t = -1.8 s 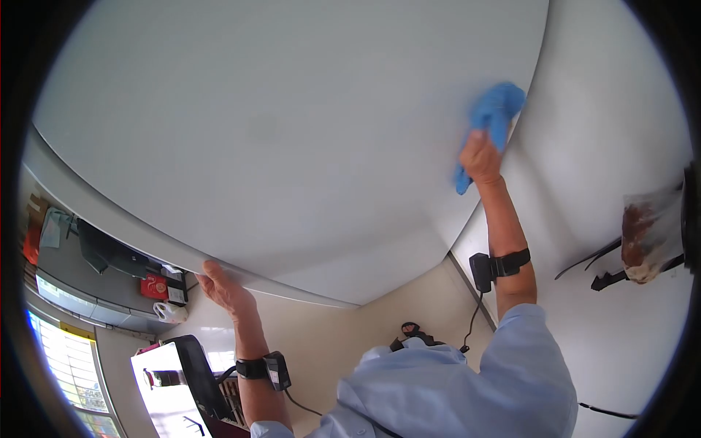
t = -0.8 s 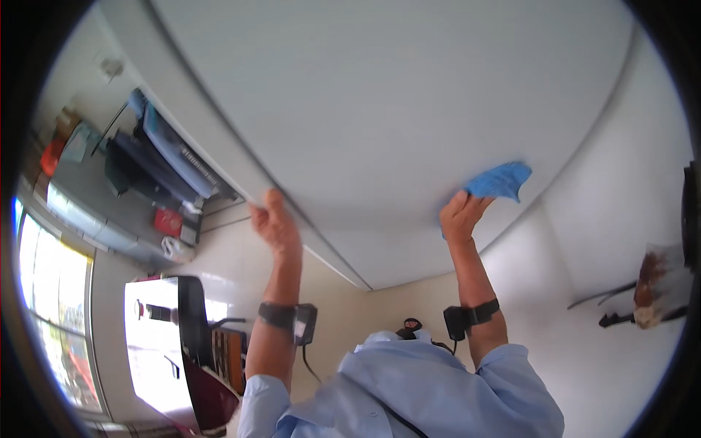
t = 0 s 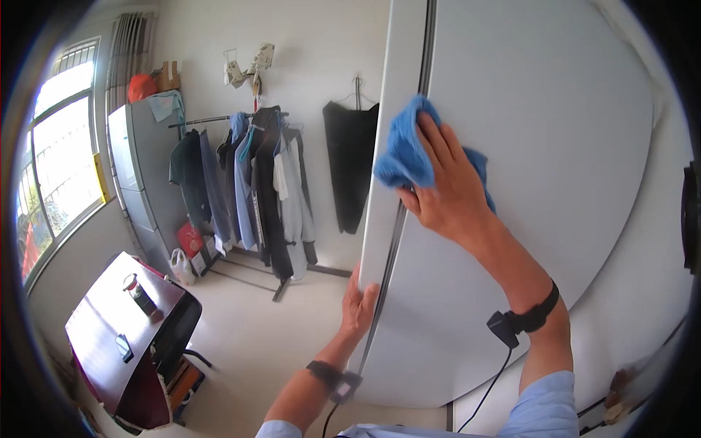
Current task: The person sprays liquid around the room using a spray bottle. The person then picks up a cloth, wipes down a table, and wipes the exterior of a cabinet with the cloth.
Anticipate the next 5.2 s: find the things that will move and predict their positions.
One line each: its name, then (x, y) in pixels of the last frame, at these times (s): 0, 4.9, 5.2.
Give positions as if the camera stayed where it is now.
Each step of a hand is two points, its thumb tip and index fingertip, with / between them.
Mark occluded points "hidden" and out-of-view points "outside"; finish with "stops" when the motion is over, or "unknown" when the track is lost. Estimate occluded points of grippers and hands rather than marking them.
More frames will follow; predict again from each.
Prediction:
blue cloth: (416, 151) hidden (363, 314)

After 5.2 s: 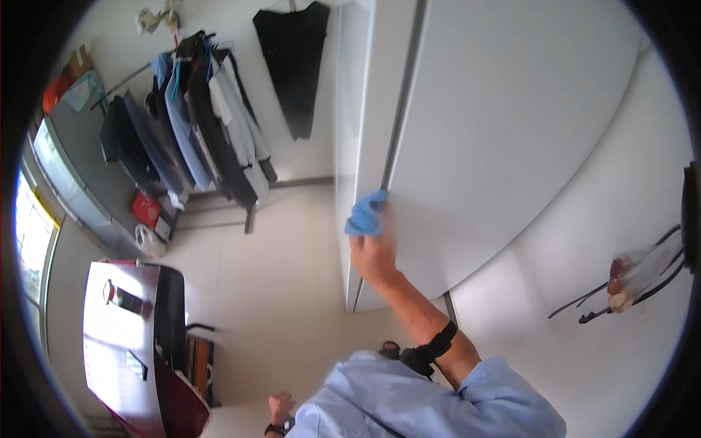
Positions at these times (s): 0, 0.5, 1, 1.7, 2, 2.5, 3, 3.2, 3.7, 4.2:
blue cloth: (367, 215) (384, 242) (384, 241) (365, 243) (369, 241) (369, 247) (376, 241) (375, 241) (372, 243) (372, 263)
left hand: (292, 394)/(289, 398) (298, 402)/(301, 401) (298, 402)/(301, 401) (302, 400)/(306, 399) (299, 400)/(303, 400) (322, 292)/(323, 287) (361, 260)/(356, 256) (359, 262)/(355, 260) (350, 267)/(355, 267) (345, 272)/(349, 278)
right hand: (356, 227)/(359, 210) (413, 227)/(394, 214) (405, 226)/(393, 213) (375, 234)/(377, 229) (380, 234)/(380, 228) (388, 226)/(385, 219) (388, 224)/(385, 219) (387, 224)/(383, 221) (387, 224)/(383, 221) (389, 243)/(389, 243)

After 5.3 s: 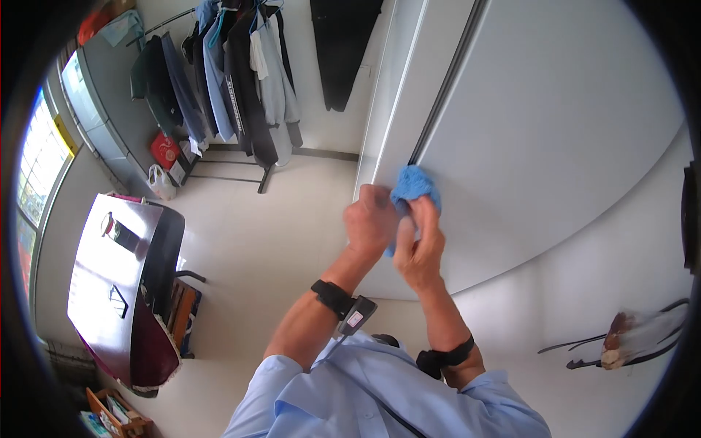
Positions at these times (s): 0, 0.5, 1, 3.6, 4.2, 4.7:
blue cloth: (413, 195) (405, 189) (386, 235) hidden (362, 212) (344, 227)
left hand: (391, 194)/(382, 195) (330, 251)/(323, 250) (239, 256)/(236, 258) (248, 375)/(247, 376) (213, 345)/(213, 347) (222, 370)/(220, 372)
right hand: (404, 216)/(417, 193) (370, 208)/(405, 183) (365, 237)/(380, 228) outside (355, 216)/(349, 205) (335, 234)/(330, 226)

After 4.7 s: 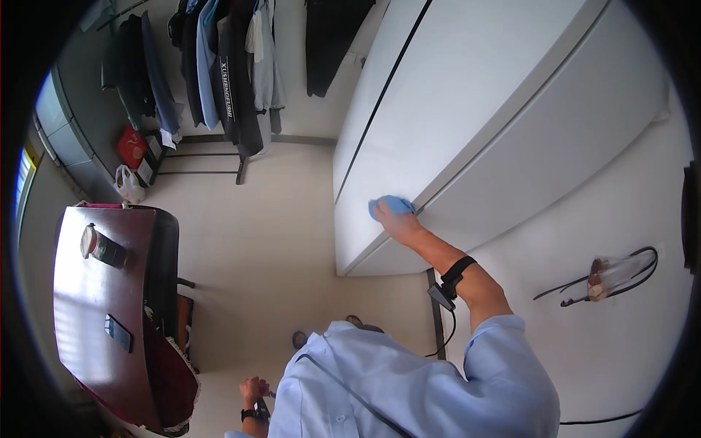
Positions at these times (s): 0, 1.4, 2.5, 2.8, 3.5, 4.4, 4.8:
blue cloth: (392, 207) (432, 229) (464, 215) (553, 147) (426, 228) (381, 230) (381, 233)
left hand: (259, 379)/(258, 381) (283, 368)/(282, 369) (333, 372)/(333, 373) (335, 353)/(334, 356) (345, 362)/(342, 364) (350, 384)/(351, 386) (352, 387)/(354, 387)
right hand: (385, 214)/(378, 208) (425, 233)/(428, 233) (468, 221)/(466, 218) (559, 151)/(566, 146) (427, 236)/(419, 233) (394, 236)/(388, 234) (386, 238)/(384, 233)

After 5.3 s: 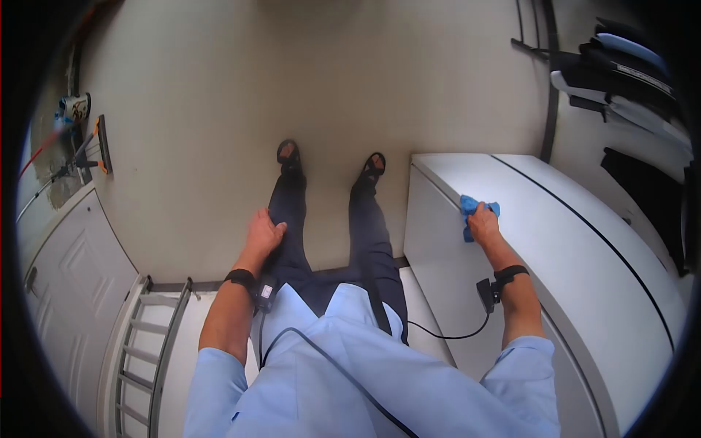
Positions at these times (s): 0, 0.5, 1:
blue cloth: (476, 212) (443, 181) (426, 165)
left hand: (282, 225)/(266, 210) (299, 224)/(266, 214) (295, 211)/(265, 203)
right hand: (474, 220)/(475, 217) (437, 186)/(440, 185) (420, 172)/(422, 167)

